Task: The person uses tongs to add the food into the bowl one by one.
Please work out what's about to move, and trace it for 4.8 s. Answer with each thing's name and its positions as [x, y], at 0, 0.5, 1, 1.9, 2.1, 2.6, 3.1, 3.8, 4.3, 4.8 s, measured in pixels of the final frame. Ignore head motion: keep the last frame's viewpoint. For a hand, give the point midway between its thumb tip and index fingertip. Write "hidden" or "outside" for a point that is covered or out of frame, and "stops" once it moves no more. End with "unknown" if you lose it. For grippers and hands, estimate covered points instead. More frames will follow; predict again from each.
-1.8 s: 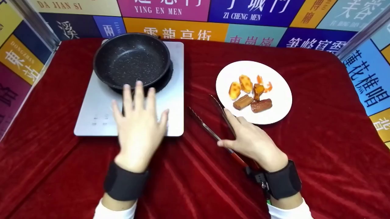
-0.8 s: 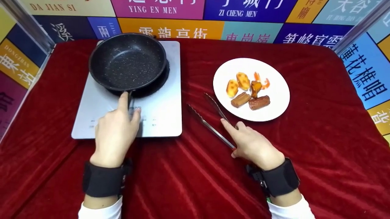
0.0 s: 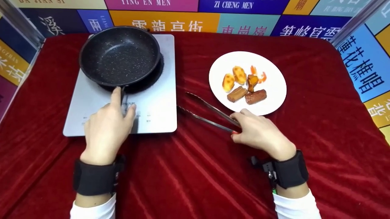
metal tongs with red handles: [224, 120] [236, 110] [252, 101] [256, 103] [258, 103] [255, 104] [250, 105] [251, 105] [251, 104] [256, 102]
right hand: [237, 124] [249, 113] [263, 102] [266, 106] [266, 105] [264, 108] [258, 107] [256, 109] [255, 107] [258, 101]

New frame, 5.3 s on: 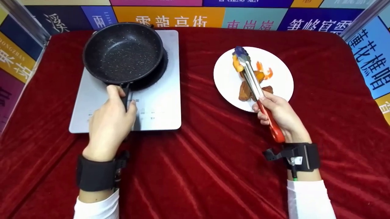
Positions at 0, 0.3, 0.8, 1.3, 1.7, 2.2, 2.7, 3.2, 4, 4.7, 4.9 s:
metal tongs with red handles: [259, 95] [252, 92] [239, 92] [230, 86] [214, 78] [195, 76] [176, 79] [164, 85] stops
yellow grilled chicken wing: [238, 64] [233, 59] [220, 56] [217, 48] [203, 38] [183, 37] [159, 41] [145, 52] [143, 61] [120, 68] [120, 68]
right hand: [259, 95] [255, 93] [242, 87] [234, 77] [217, 69] [197, 65] [180, 72] [167, 80] [171, 87] [174, 93] [175, 92]

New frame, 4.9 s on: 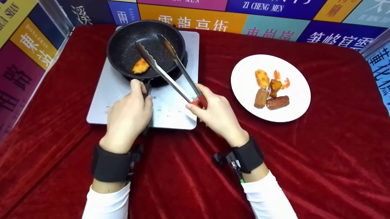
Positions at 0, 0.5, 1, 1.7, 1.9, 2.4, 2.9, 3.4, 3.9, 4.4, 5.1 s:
metal tongs with red handles: [185, 88] [197, 82] [212, 75] [242, 80] [253, 88] [273, 91] [284, 99] [283, 104] [279, 105] [277, 106] [282, 106]
right hand: [195, 93] [206, 86] [218, 82] [249, 84] [260, 88] [280, 90] [290, 99] [286, 106] [283, 105] [282, 107] [283, 104]

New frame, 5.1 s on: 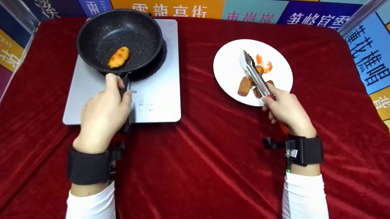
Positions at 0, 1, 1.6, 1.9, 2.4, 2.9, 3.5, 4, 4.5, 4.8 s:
metal tongs with red handles: [265, 90] [253, 76] [235, 74] [222, 79] [197, 75] [180, 70] [168, 74] [165, 76] [162, 78] [160, 79]
yellow grilled chicken wing: [248, 61] [238, 45] [223, 36] [208, 40] [181, 33] [165, 27] [146, 37] [140, 45] [136, 51] [128, 56]
right hand: [266, 87] [255, 73] [234, 77] [224, 79] [199, 75] [184, 70] [172, 75] [170, 78] [168, 81] [168, 83]

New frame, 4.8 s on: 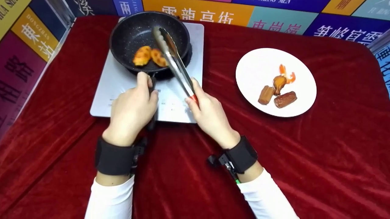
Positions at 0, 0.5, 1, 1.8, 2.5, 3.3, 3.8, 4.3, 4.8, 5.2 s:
metal tongs with red handles: [186, 82] [183, 86] [184, 87] [212, 81] [242, 90] [289, 97] [308, 104] [313, 109] [304, 110] [300, 110]
right hand: [193, 86] [189, 90] [191, 89] [219, 86] [249, 96] [294, 97] [309, 105] [314, 112] [303, 113] [300, 111]

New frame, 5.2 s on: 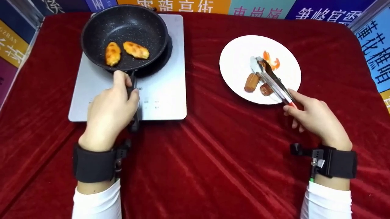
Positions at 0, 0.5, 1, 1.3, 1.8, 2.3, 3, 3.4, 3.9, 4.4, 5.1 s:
metal tongs with red handles: [285, 96] [286, 95] [282, 90] [275, 88] [269, 84] [263, 81] [233, 68] [213, 59] [186, 61] [154, 71] [150, 84]
brown chicken drumstick: [262, 69] [267, 67] [257, 56] [249, 51] [249, 48] [246, 45] [217, 26] [199, 12] [172, 20] [121, 32] [116, 48]
right hand: [285, 97] [286, 97] [285, 88] [278, 86] [272, 83] [265, 85] [237, 70] [215, 62] [191, 62] [165, 78] [160, 87]

